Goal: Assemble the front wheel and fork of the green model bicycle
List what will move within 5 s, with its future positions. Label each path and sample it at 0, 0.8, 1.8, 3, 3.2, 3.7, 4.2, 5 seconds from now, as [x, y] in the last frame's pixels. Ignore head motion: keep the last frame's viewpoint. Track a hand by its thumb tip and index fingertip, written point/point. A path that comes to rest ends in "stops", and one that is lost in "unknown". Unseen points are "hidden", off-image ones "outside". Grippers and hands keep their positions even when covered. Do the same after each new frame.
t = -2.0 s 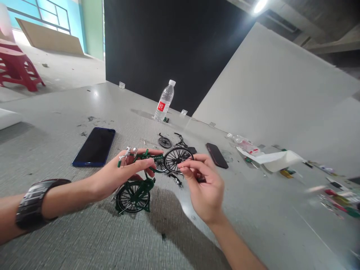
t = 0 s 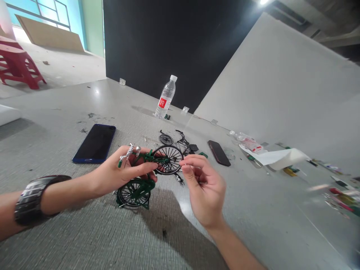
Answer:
black spoked front wheel: [168, 160] [163, 159] hidden [170, 168] [170, 167] [170, 168] [170, 171] [170, 165]
small metal axle pin: hidden hidden [168, 169] [169, 176] [168, 175] [167, 177] [167, 175] [169, 172]
left hand: [160, 164]/[162, 160] [160, 160]/[158, 168] unknown
right hand: [184, 165]/[179, 166] [170, 171]/[166, 171] [170, 172]/[169, 170] [166, 182]/[171, 181] [166, 181]/[170, 182] [164, 183]/[167, 184] [167, 178]/[170, 179] [167, 178]/[171, 179]

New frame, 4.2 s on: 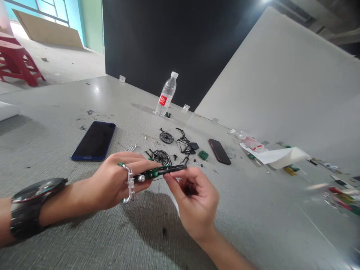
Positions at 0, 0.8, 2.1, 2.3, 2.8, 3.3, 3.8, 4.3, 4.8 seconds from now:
black spoked front wheel: [171, 170] [170, 163] [170, 166] [170, 167] [170, 170] [172, 176] stops
left hand: [153, 178]/[161, 167] [152, 172]/[159, 164] [152, 172]/[160, 164] [151, 172]/[160, 164] [150, 174]/[162, 166] [147, 174]/[165, 170] [149, 177]/[166, 168] [151, 180]/[166, 169] [152, 180]/[166, 169]
right hand: [168, 176]/[171, 178] [168, 177]/[172, 178] [167, 176]/[177, 161] [166, 176]/[177, 160] [167, 172]/[175, 159] [168, 175]/[177, 169] [167, 178]/[170, 170] [169, 178]/[175, 172] [168, 175]/[175, 173]

